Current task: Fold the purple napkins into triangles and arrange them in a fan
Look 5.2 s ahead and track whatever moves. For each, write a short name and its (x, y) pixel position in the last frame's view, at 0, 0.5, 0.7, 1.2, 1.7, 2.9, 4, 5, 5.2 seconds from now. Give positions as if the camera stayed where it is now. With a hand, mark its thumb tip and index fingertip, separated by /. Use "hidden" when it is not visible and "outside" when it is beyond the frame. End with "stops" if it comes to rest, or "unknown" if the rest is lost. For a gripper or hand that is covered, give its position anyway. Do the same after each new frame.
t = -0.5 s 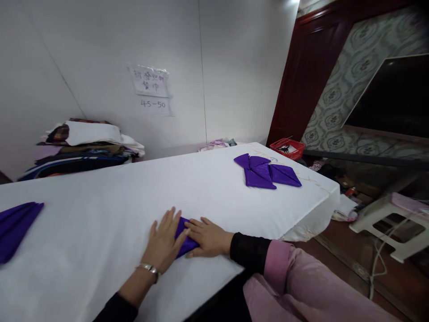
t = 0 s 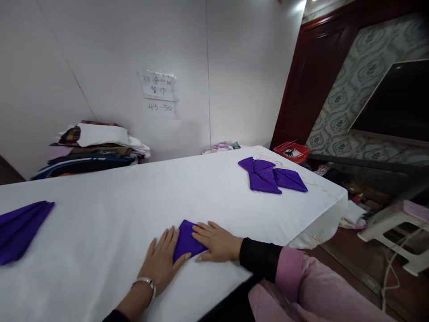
purple cloth napkin: (188, 241) (189, 239) (195, 241) (189, 245) (189, 246) (202, 218) (202, 223) (202, 230) (202, 229)
left hand: (185, 253)/(179, 231) (183, 252)/(177, 229) (199, 247)/(193, 224) (182, 276)/(172, 247) (181, 277)/(171, 250) (173, 211)/(192, 213) (183, 212)/(182, 207) (186, 218)/(185, 209) (186, 218)/(185, 210)
right hand: (196, 265)/(191, 234) (211, 262)/(205, 232) (212, 262)/(206, 232) (215, 261)/(207, 237) (190, 235)/(192, 225) (206, 214)/(204, 208) (205, 211)/(209, 195) (171, 215)/(174, 221) (175, 215)/(173, 214)

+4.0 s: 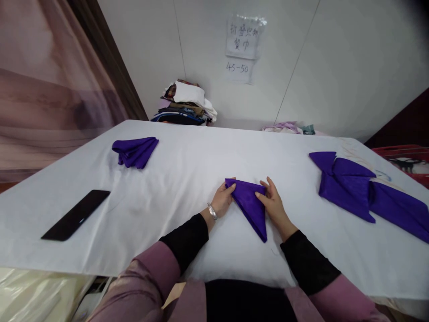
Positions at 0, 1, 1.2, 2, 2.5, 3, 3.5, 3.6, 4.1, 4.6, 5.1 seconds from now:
purple cloth napkin: (251, 202) (250, 209) (250, 208) (241, 212) (243, 216) (242, 216) (241, 216) (241, 214) (243, 210) (255, 203) (253, 205)
left hand: (237, 184)/(236, 178) (238, 191)/(239, 182) (238, 191)/(238, 183) (236, 185)/(240, 180) (236, 183)/(237, 180) (236, 180)/(239, 182) (242, 188)/(243, 183) (243, 187)/(244, 184) (248, 202)/(251, 192) (249, 207)/(253, 196) (244, 202)/(247, 194)
right hand: (257, 193)/(265, 178) (226, 182)/(227, 188) (228, 182)/(227, 181) (247, 197)/(244, 194) (244, 201)/(245, 201) (244, 200)/(244, 199) (246, 201)/(245, 199) (246, 199)/(245, 197) (252, 199)/(249, 195) (265, 195)/(261, 190) (266, 197)/(261, 194)

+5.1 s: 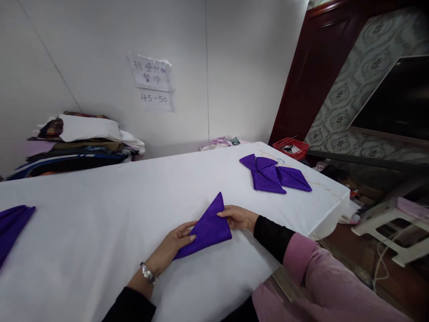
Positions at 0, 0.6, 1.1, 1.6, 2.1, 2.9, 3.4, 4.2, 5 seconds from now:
purple cloth napkin: (210, 230) (224, 160) (234, 162) (242, 164) (241, 165) (241, 167) stops
left hand: (197, 234)/(200, 222) (186, 221)/(185, 216) (192, 225)/(192, 221) (193, 227)/(194, 223) (194, 228)/(194, 223) (195, 229)/(195, 224) (195, 229)/(195, 224) (193, 230)/(195, 224) (105, 254)/(109, 246)
right hand: (218, 215)/(214, 214) (230, 163)/(230, 161) unknown

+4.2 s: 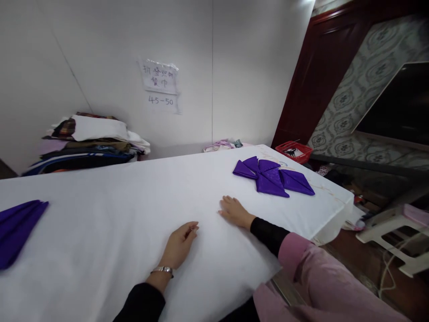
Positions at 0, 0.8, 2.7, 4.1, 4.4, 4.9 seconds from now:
purple cloth napkin: (17, 226) (17, 226) (182, 212) (175, 215) (174, 215) (181, 214)
left hand: (196, 228)/(198, 224) (112, 249)/(116, 241) (188, 246)/(199, 243) (169, 230)/(159, 225) (163, 226)/(150, 223) (161, 228)/(152, 223)
right hand: (219, 213)/(219, 205) (178, 278)/(170, 261) (203, 207)/(198, 203) (201, 228)/(200, 206) (208, 211)/(205, 200) (214, 200)/(220, 188)

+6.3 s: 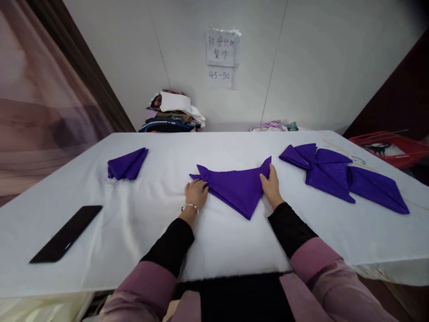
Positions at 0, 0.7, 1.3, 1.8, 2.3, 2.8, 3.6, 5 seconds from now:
purple cloth napkin: (238, 188) (235, 186) (237, 188) (244, 189) (219, 183) (226, 191) (217, 191) (238, 218)
left hand: (206, 186)/(208, 183) (228, 198)/(233, 194) (222, 195)/(224, 186) (218, 193)/(218, 194) (171, 188)/(172, 189) (181, 199)/(184, 196) (197, 194)/(199, 194) (182, 195)/(178, 189)
right hand: (261, 174)/(268, 163) (232, 196)/(235, 175) (259, 179)/(258, 172) (290, 179)/(288, 176) (297, 189)/(292, 187) (313, 195)/(310, 194) (236, 170)/(236, 169) unknown

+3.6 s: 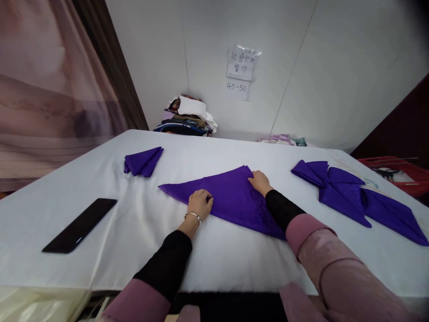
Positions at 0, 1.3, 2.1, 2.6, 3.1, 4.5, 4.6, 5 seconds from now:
purple cloth napkin: (229, 198) (250, 228) (289, 120) (252, 215) (254, 218) (227, 192) stops
left hand: (211, 198)/(212, 198) (196, 198)/(192, 190) (185, 94)/(188, 97) (202, 186)/(201, 188) (214, 210)/(215, 203) (188, 209)/(189, 201) (187, 209)/(187, 202) (183, 209)/(183, 201)

